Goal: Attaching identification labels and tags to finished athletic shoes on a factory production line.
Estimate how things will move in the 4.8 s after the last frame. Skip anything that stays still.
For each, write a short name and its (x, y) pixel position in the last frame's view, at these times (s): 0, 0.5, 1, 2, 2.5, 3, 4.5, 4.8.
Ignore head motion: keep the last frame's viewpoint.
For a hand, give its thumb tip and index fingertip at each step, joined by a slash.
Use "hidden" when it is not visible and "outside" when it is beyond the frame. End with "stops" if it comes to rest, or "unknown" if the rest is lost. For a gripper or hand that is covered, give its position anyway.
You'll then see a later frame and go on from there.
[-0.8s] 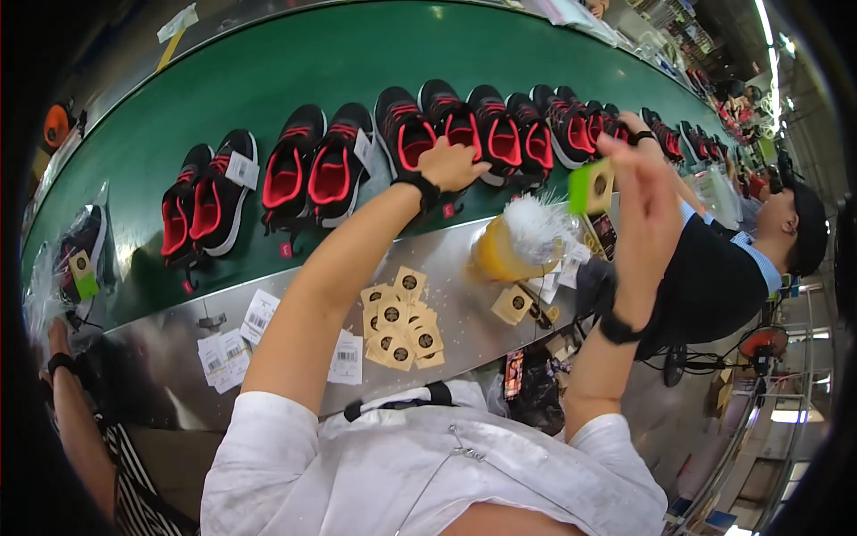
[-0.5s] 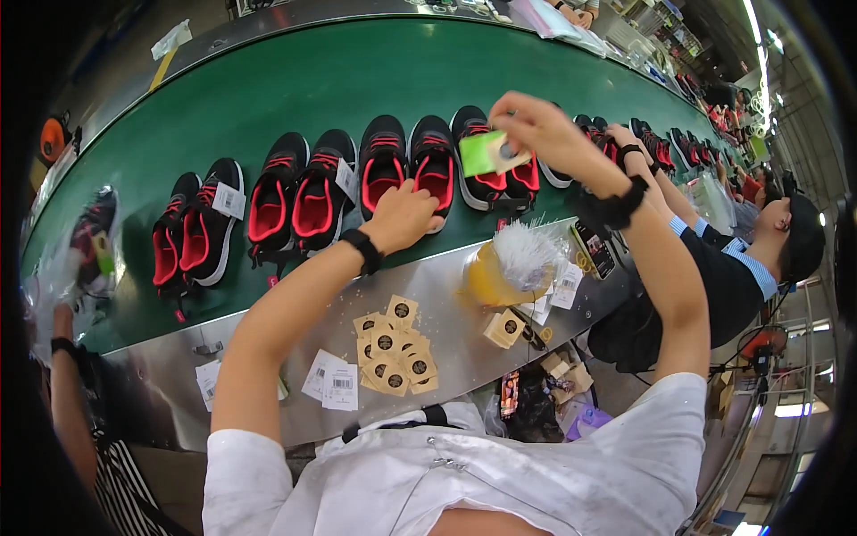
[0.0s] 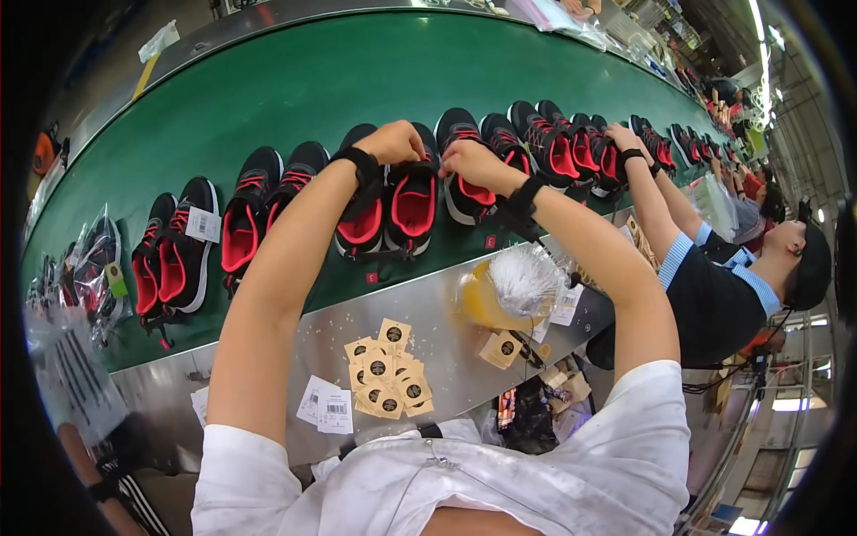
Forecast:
green, tan and white hang tag set: (451, 173) (428, 174) (412, 175) (400, 172) (379, 185) (331, 200) stops
white barcode hang tag set: (335, 410) (335, 410) (335, 410) (335, 410) (335, 410) (335, 410) (385, 399) (401, 380)
left hand: (415, 154)/(418, 151) (397, 165)/(397, 160) (383, 153)/(387, 150) (383, 155)/(382, 138) (367, 161)/(360, 134) (335, 366)/(309, 364) (374, 389)/(369, 379) (392, 374)/(387, 365)
right hand: (445, 164)/(439, 162) (412, 167)/(408, 163) (404, 151)/(412, 149) (388, 150)/(389, 150) (375, 149)/(378, 147) (612, 256)/(610, 218) (411, 389)/(407, 381) (562, 285)/(563, 275)

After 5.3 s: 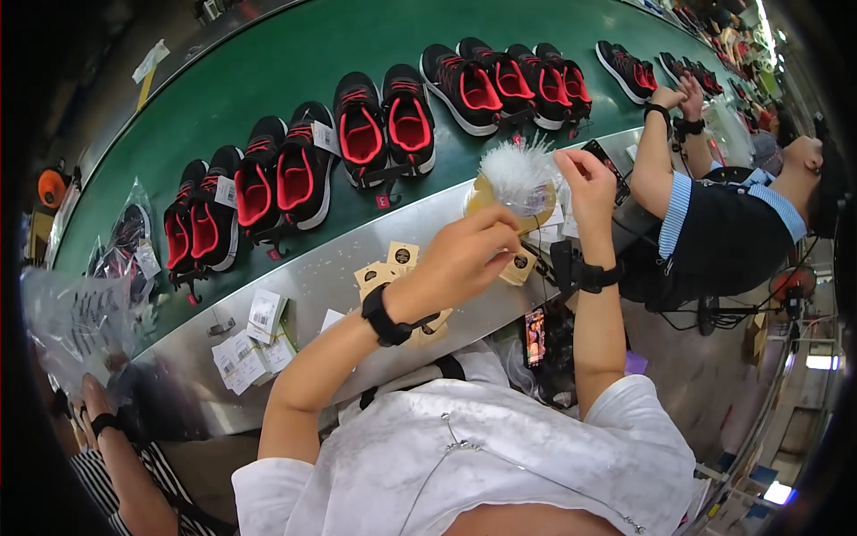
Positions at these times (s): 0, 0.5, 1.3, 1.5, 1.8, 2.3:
white barcode hang tag set: (471, 254) (545, 211) (535, 204) (541, 202) (548, 201) (561, 195)
thin clear plastic tag fastener: hidden hidden (559, 179) (555, 182) (557, 186) (577, 184)
left hand: (505, 256)/(510, 251) (540, 210)/(541, 201) (533, 192)/(528, 187) (533, 197)/(530, 188) (546, 206)/(543, 199) (552, 191)/(544, 183)
right hand: (558, 158)/(557, 155) (685, 179)/(671, 168) (555, 198)/(563, 157) (554, 198)/(563, 161) (556, 200)/(565, 169) (576, 196)/(587, 174)

